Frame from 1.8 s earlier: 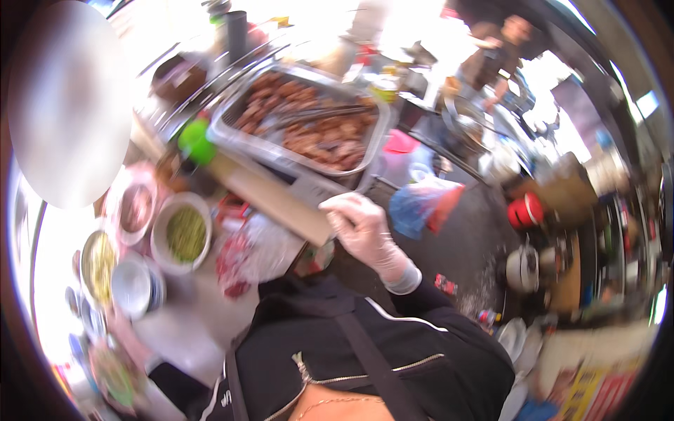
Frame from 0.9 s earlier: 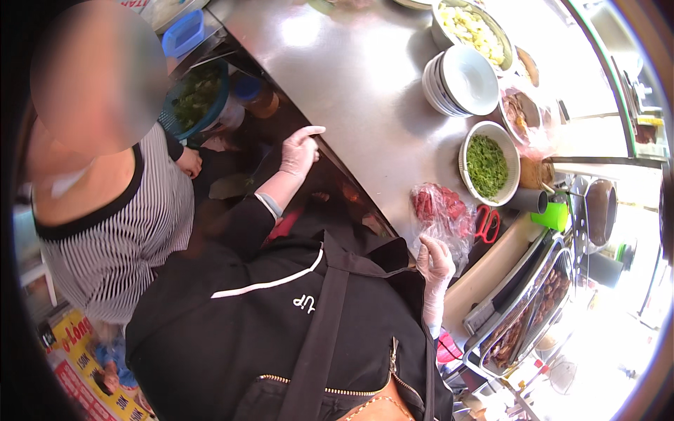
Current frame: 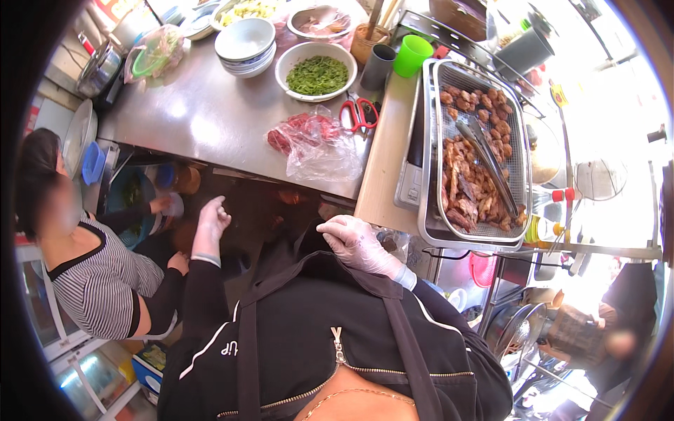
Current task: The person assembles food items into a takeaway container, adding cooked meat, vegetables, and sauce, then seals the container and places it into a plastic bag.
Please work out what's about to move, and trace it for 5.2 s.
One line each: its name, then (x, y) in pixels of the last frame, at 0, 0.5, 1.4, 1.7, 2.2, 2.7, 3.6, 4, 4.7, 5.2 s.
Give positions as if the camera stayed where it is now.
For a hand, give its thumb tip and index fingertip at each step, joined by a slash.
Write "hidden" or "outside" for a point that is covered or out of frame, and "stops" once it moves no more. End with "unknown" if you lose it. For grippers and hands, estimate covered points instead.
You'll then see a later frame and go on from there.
left hand: (219, 198)/(223, 197) (281, 131)/(289, 123) (272, 286)/(277, 282) (254, 280)/(257, 273) (253, 252)/(257, 246) (247, 169)/(256, 167) (335, 301)/(338, 301) (360, 276)/(362, 275) (393, 252)/(393, 250) (398, 240)/(403, 239)
right hand: (327, 235)/(323, 229) (334, 224)/(325, 198) (322, 247)/(319, 244) (323, 240)/(324, 234) (320, 240)/(323, 233) (332, 276)/(333, 271) (367, 293)/(366, 293) (398, 254)/(395, 258) (396, 249)/(395, 246) (396, 237)/(397, 237)

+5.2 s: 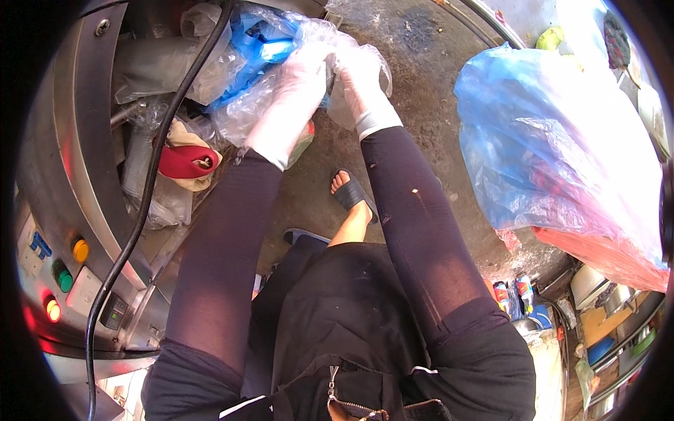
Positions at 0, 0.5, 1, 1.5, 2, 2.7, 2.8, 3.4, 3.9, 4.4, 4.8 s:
clear plastic bag of raw red meat: (100, 351) (100, 351) (100, 351) (100, 351) (100, 351) (98, 343) (98, 339) (85, 342) (103, 398) (80, 353) (77, 314)
small clear plastic cup: hidden hidden hidden (398, 282) outside (107, 413) (113, 407) (109, 404) hidden (79, 365) (71, 311)
long clear plastic sleeve: (356, 65) (359, 72) (370, 80) (367, 88) (367, 88) (367, 88) (367, 88) hidden hidden hidden hidden
left hand: (324, 63)/(331, 48) (330, 62)/(344, 43) (333, 49)/(341, 31) (346, 236)/(341, 217) (208, 393)/(196, 379) (131, 358)/(114, 354) (129, 354)/(115, 351) (98, 358)/(83, 337) (92, 390)/(91, 391) (73, 356)/(71, 353) (82, 324)/(81, 316)
right hand: (327, 56)/(335, 51) (339, 57)/(337, 63) (372, 107)/(379, 104) (399, 275)/(404, 252) outside unknown

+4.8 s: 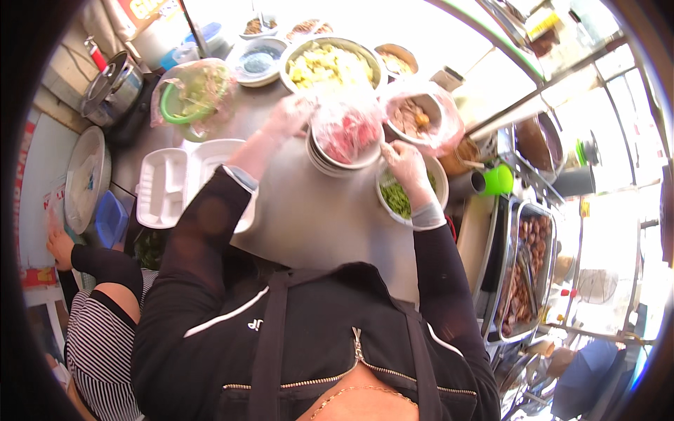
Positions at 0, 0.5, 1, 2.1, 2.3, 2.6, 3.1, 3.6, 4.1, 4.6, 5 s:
clear plastic bag of raw red meat: (349, 129) (346, 133) (323, 115) (265, 99) stops
white ceramic bowl: (345, 142) (349, 138) (326, 119) (268, 104) stops
small clear plastic cup: (390, 174) (386, 169) (384, 149) hidden hidden hidden hidden hidden hidden hidden hidden
tall gray cup: (469, 183) (469, 183) (469, 183) (479, 179) (470, 181) (468, 185) (435, 210) (456, 180) (503, 167) (517, 154) (518, 154)
metal ladle: hidden hidden hidden hidden hidden hidden (567, 165) (548, 137) (559, 148) stops
left hand: (316, 106)/(316, 101) (319, 120)/(316, 112) (296, 116)/(301, 101) (234, 101)/(221, 87) (240, 105)/(231, 86) (275, 113)/(272, 91) (437, 240)/(451, 203) (464, 213)/(475, 178) (510, 194)/(514, 162) (526, 173)/(525, 147) (531, 172)/(524, 143)
right hand: (379, 145)/(385, 154) (380, 143)/(382, 150) (379, 108)/(380, 125) (483, 165)/(492, 162) (464, 167)/(475, 163) (464, 176)/(479, 162) (456, 205)/(470, 165) (537, 148)/(540, 139) (565, 145)/(559, 145) (562, 143)/(554, 146) (572, 151)/(566, 151)

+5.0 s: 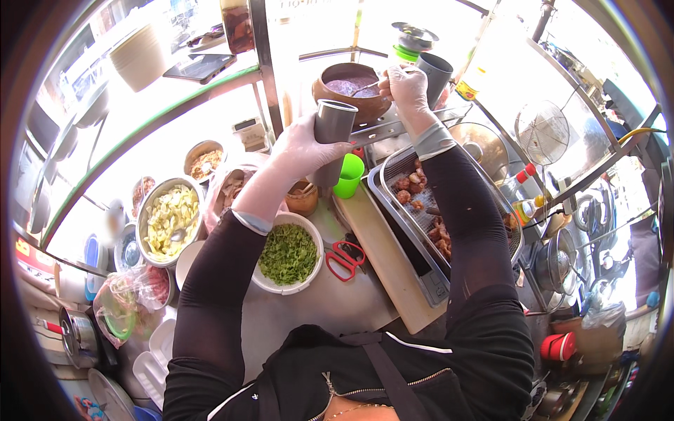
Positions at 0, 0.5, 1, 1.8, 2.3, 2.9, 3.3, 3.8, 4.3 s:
tall gray cup: (333, 137) (332, 132) (330, 121) (340, 101) (339, 102) (337, 99) (322, 101) (321, 105) (327, 105)
metal ladle: (362, 88) (362, 82) (365, 75) (375, 52) (362, 50) (373, 47) (360, 78) (364, 78) (367, 60)
left hand: (349, 146)/(327, 123) (348, 137)/(325, 117) (346, 122)/(321, 106) (358, 103)/(328, 85) (356, 104)/(333, 83) (351, 104)/(331, 81) (335, 106)/(317, 84) (334, 111)/(315, 88) (338, 110)/(322, 88)
right hand: (388, 66)/(383, 74) (395, 60)/(391, 67) (401, 51)/(396, 59) (413, 26)/(407, 38) (386, 55)/(386, 52) (427, 28)/(417, 41) (360, 71)/(362, 71) (386, 57)/(381, 67) (399, 37)/(394, 47)

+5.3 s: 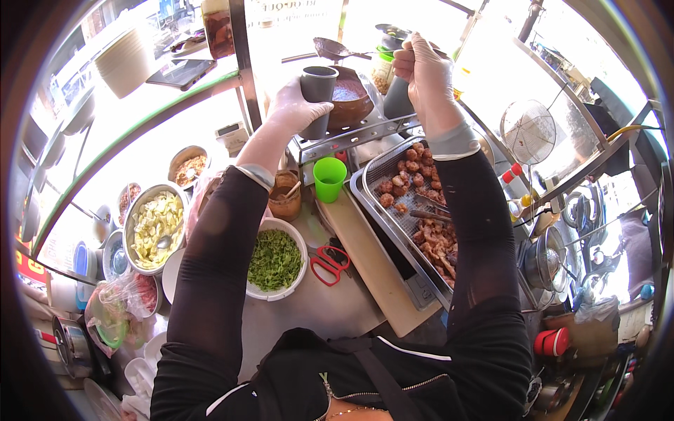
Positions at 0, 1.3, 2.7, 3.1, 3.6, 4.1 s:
tall gray cup: (316, 101) (295, 274) (315, 301) stops
left hand: (328, 107)/(312, 85) (297, 300)/(276, 263) (292, 327)/(282, 312) (348, 363)/(351, 355) (476, 341)/(482, 338) (492, 327)/(491, 327)
right hand: (413, 32)/(404, 44) (481, 206)/(488, 164) (540, 351)/(542, 344) (492, 337)/(491, 334) (480, 330)/(478, 332) (482, 340)/(482, 341)

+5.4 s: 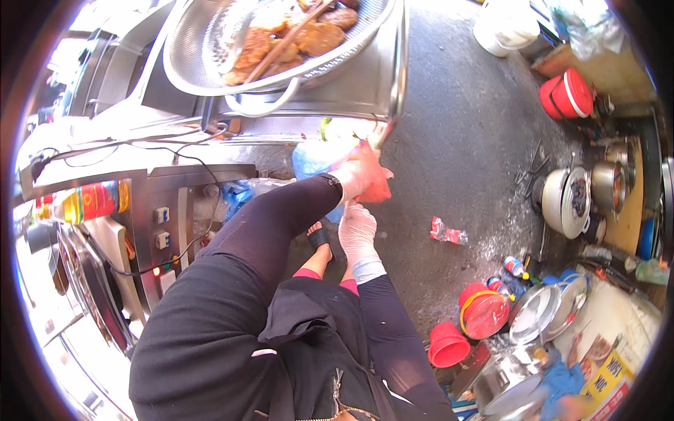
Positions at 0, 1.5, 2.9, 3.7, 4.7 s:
red-handled scissors: (131, 324) (131, 324) (143, 378) (154, 381) (155, 380)
red chili pepper: hidden (183, 373) (141, 367) (142, 363) (140, 362)
red plastic bag: (371, 176) (289, 240) stops
left hand: (358, 154)/(372, 153) (191, 379)/(191, 375) (145, 370)/(140, 365) (144, 364)/(139, 359) (143, 363)/(138, 360)
right hand: (349, 210)/(351, 209) (148, 353)/(144, 351) (157, 383)/(149, 369) (162, 384)/(165, 378) (164, 384)/(167, 378)

